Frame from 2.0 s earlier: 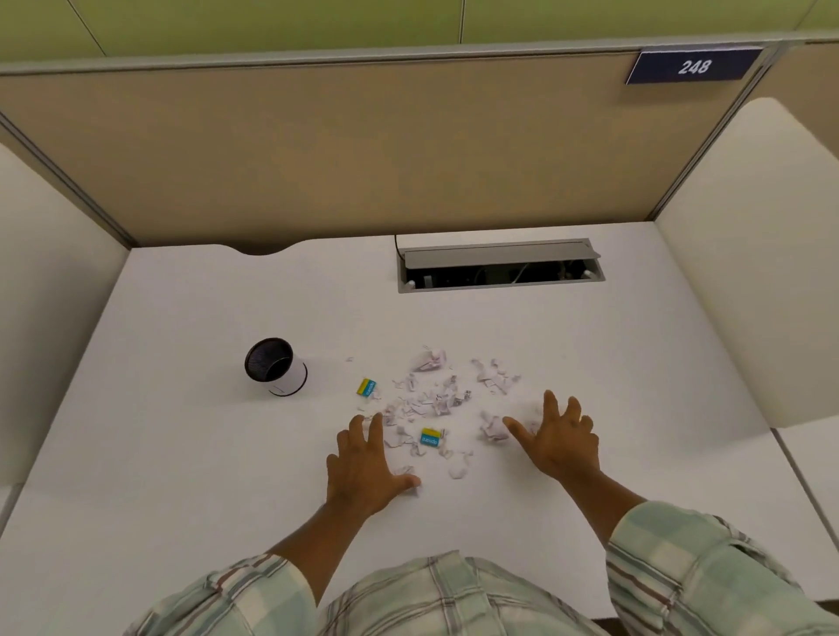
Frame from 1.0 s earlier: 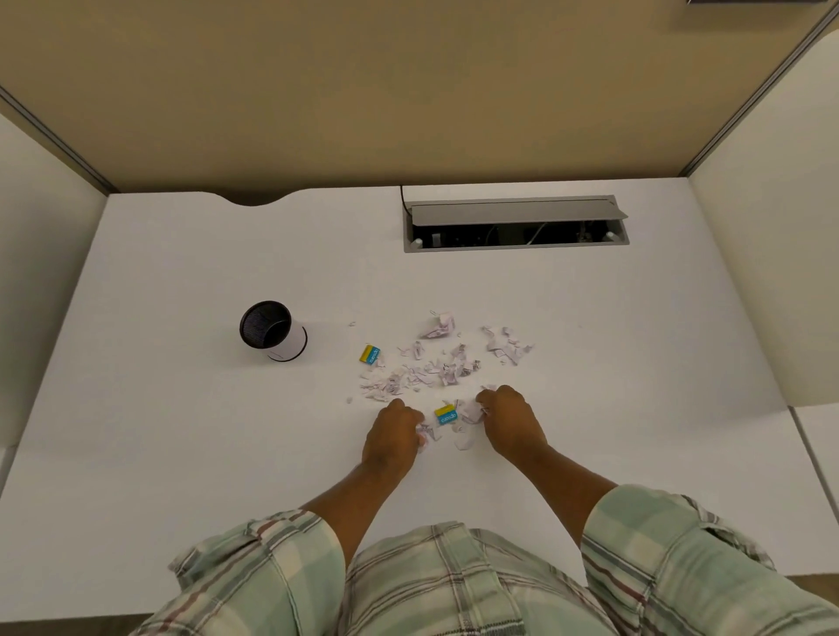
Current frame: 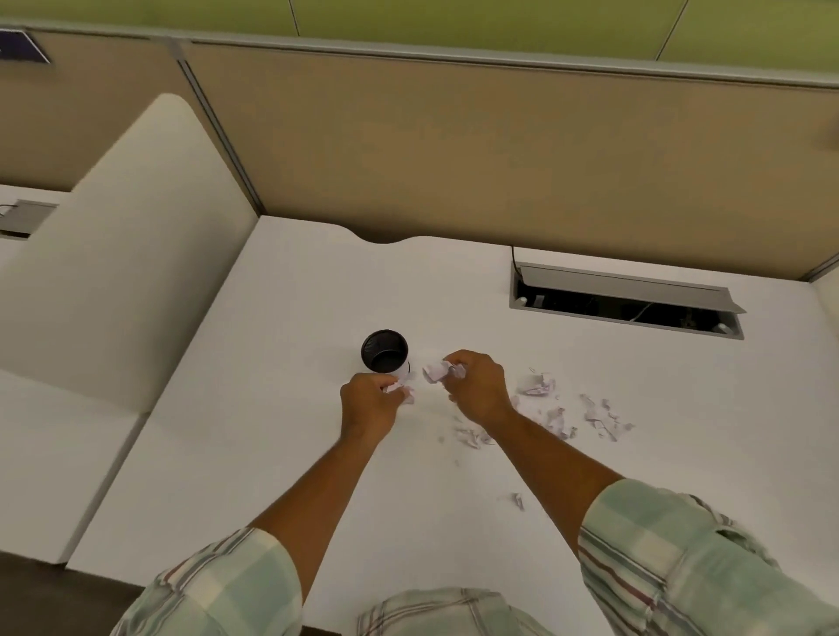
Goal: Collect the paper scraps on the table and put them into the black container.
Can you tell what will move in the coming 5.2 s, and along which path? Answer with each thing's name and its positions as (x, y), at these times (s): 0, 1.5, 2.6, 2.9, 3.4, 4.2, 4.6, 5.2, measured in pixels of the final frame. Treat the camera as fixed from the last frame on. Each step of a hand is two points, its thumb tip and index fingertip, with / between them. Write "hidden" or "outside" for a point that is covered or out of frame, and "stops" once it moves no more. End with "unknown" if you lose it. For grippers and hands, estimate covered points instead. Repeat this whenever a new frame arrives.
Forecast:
crumpled white paper ball: (400, 389) (380, 353) (378, 360) (378, 360) (378, 360) (378, 360) hidden hidden
crumpled white paper ball: (439, 371) (388, 349) (388, 349) (388, 349) (388, 349) (388, 349) hidden hidden
bunch of crumpled paper scraps: (524, 417) (524, 417) (524, 417) (508, 427) (506, 423) (495, 409) (440, 368) (367, 355)
left hand: (414, 390)/(407, 392) (371, 349)/(372, 339) (477, 439)/(452, 413) (511, 439)/(482, 406) (522, 419)/(513, 411) (494, 413)/(489, 407) (427, 382)/(426, 378) (359, 357)/(358, 356)
right hand: (448, 374)/(443, 373) (422, 351)/(412, 339) (557, 420)/(582, 380) (535, 435)/(550, 368) (521, 425)/(521, 413) (506, 412)/(509, 412) (453, 372)/(456, 365) (379, 354)/(381, 357)

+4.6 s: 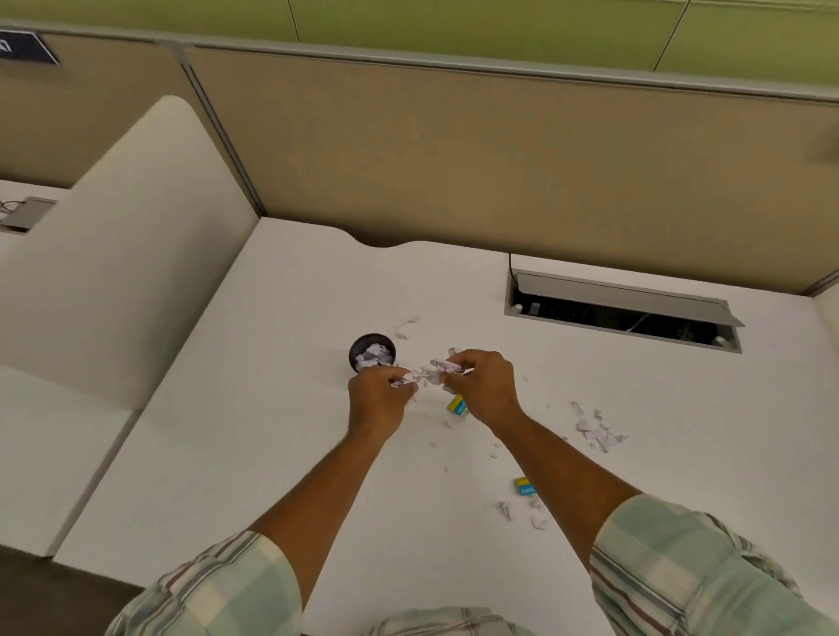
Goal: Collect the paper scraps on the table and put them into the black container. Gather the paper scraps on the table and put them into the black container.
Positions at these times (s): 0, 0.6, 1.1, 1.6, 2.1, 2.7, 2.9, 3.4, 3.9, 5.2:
small blue and yellow wrapper: (458, 405) (458, 405) (458, 405) (458, 405) (458, 405) (458, 405) (458, 405) (458, 405) (458, 405) (512, 451)
bunch of crumpled paper scraps: (430, 374) (356, 357) (351, 358) (374, 353) (379, 356) (377, 353) (376, 353) (372, 359) stops
left hand: (415, 387)/(414, 383) (348, 360)/(347, 359) (336, 353)/(330, 347) (374, 352)/(368, 348) (378, 356)/(376, 353) (391, 382)/(380, 351) (386, 381)/(382, 352) (360, 402)/(329, 383) (385, 413)/(351, 392) (511, 483)/(489, 438)
right hand: (441, 377)/(444, 371) (369, 358)/(371, 361) (379, 366)/(379, 362) (397, 352)/(395, 345) (453, 392)/(449, 392) (478, 417)/(474, 416) (480, 419)/(476, 418) (440, 382)/(442, 359) (403, 354)/(405, 323) (502, 476)/(495, 438)

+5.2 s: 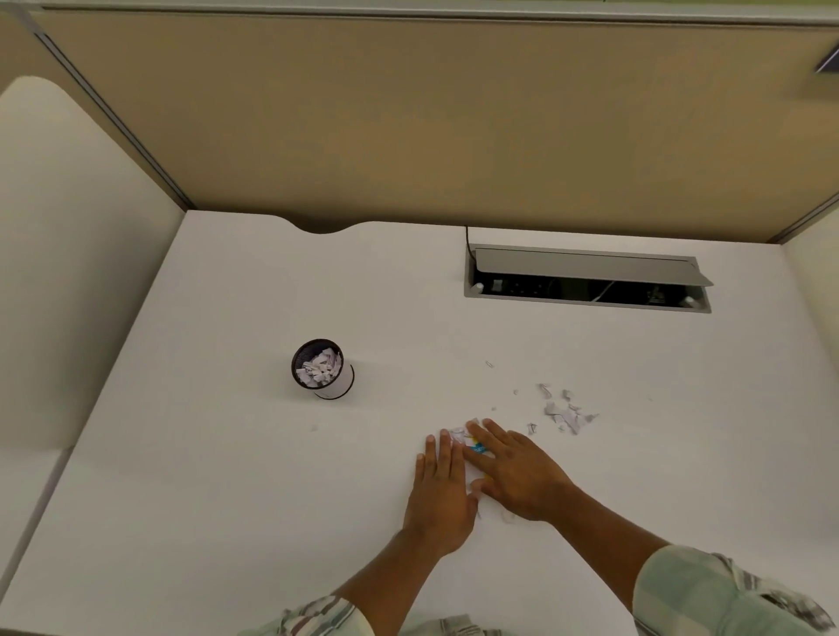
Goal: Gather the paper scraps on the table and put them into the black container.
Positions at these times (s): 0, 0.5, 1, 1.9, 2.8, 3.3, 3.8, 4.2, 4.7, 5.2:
small blue and yellow wrapper: (478, 447) (483, 447) (483, 447) (482, 448) (466, 455) (434, 394) stops
small blue and yellow wrapper: (491, 480) (491, 480) (491, 480) (491, 480) (491, 480) (489, 464) (488, 403) (466, 395) stops
bunch of small torn paper scraps: (565, 412) (565, 412) (565, 412) (565, 412) (565, 412) (565, 412) (565, 412) (565, 412) (555, 405) (483, 462)
left hand: (478, 483)/(454, 437) (379, 439)/(356, 416) (415, 455)/(378, 425) (490, 482)/(475, 460) (469, 460)/(460, 446) (431, 397)/(425, 392) (426, 420)/(412, 402) (424, 476)/(410, 462) (472, 438)/(451, 414) (488, 454)/(480, 441)
right hand: (468, 479)/(459, 437) (492, 406)/(497, 372) (489, 429)/(489, 392) (493, 444)/(486, 436) (512, 437)/(506, 436) (492, 466)/(498, 454) (498, 404)/(499, 399) (476, 391)/(472, 389) (545, 400)/(562, 385) (493, 454)/(496, 437)

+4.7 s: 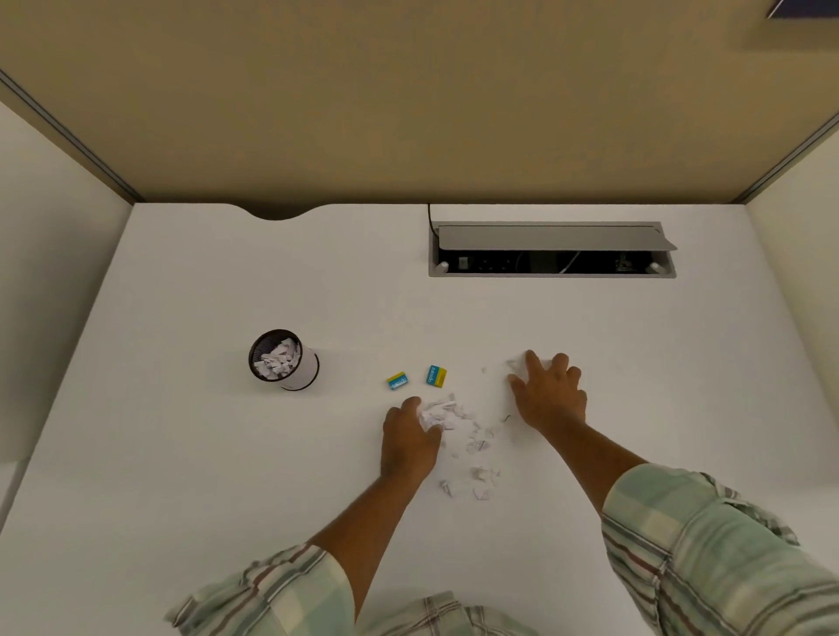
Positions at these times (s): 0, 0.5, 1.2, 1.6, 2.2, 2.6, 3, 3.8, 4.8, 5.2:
bunch of small torn paper scraps: (524, 380) (455, 442) (460, 452) (465, 460) (470, 460) (463, 460) (462, 456) (451, 456) (330, 398) (268, 349)
left hand: (439, 419)/(419, 396) (456, 434)/(449, 421) (450, 445)/(432, 405) (456, 472)/(444, 433) (434, 464)/(421, 441) (436, 474)/(416, 455) (453, 481)/(436, 462) (451, 463)/(444, 450) (319, 405)/(328, 401) (254, 358)/(262, 366)
right hand: (512, 375)/(529, 360) (462, 433)/(465, 416) (466, 411)/(469, 375) (489, 434)/(488, 405) (512, 422)/(506, 393) (485, 466)/(503, 427) (469, 487)/(486, 429) (454, 459)/(454, 453) (338, 410)/(332, 400) (270, 351)/(275, 353)

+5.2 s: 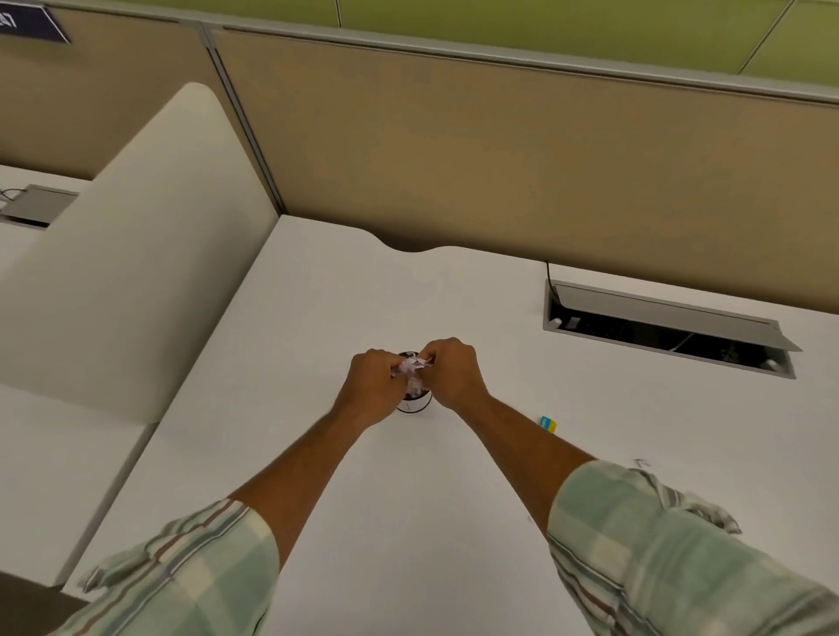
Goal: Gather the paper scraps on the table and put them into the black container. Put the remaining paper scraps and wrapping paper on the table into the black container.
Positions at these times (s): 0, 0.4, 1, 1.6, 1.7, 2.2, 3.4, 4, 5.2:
left hand: (401, 374)/(407, 383) (395, 379)/(405, 379) (376, 371)/(386, 363) (392, 379)/(384, 379) (390, 380)/(384, 381) (406, 415)/(401, 401) (557, 537)/(528, 484) (531, 528)/(525, 498) (559, 525)/(543, 483)
right hand: (418, 370)/(421, 374) (420, 379)/(422, 375) (411, 408)/(403, 378) (393, 416)/(397, 373) (396, 416)/(398, 375) (456, 442)/(459, 403) (589, 529)/(604, 482) (588, 534)/(600, 504) (569, 511)/(561, 482)

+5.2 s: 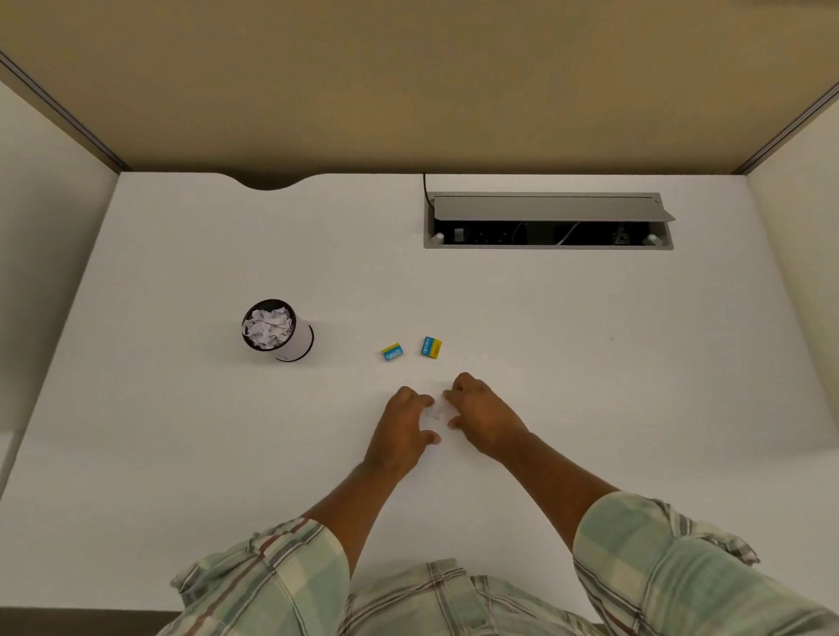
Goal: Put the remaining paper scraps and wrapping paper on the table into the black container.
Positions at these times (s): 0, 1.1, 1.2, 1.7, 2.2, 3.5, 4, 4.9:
left hand: (443, 436)/(430, 400) (427, 423)/(434, 421) (415, 427)/(420, 431) (313, 384)/(315, 388) (241, 321)/(253, 319) (391, 407)/(391, 402) (432, 411)/(425, 400) (423, 409)/(423, 410)
right hand: (454, 421)/(448, 396) (466, 419)/(461, 420) (470, 426)/(467, 424) (376, 383)/(378, 381) (279, 314)/(271, 316) (469, 392)/(466, 394) (466, 413)/(465, 409) (462, 406)/(461, 409)

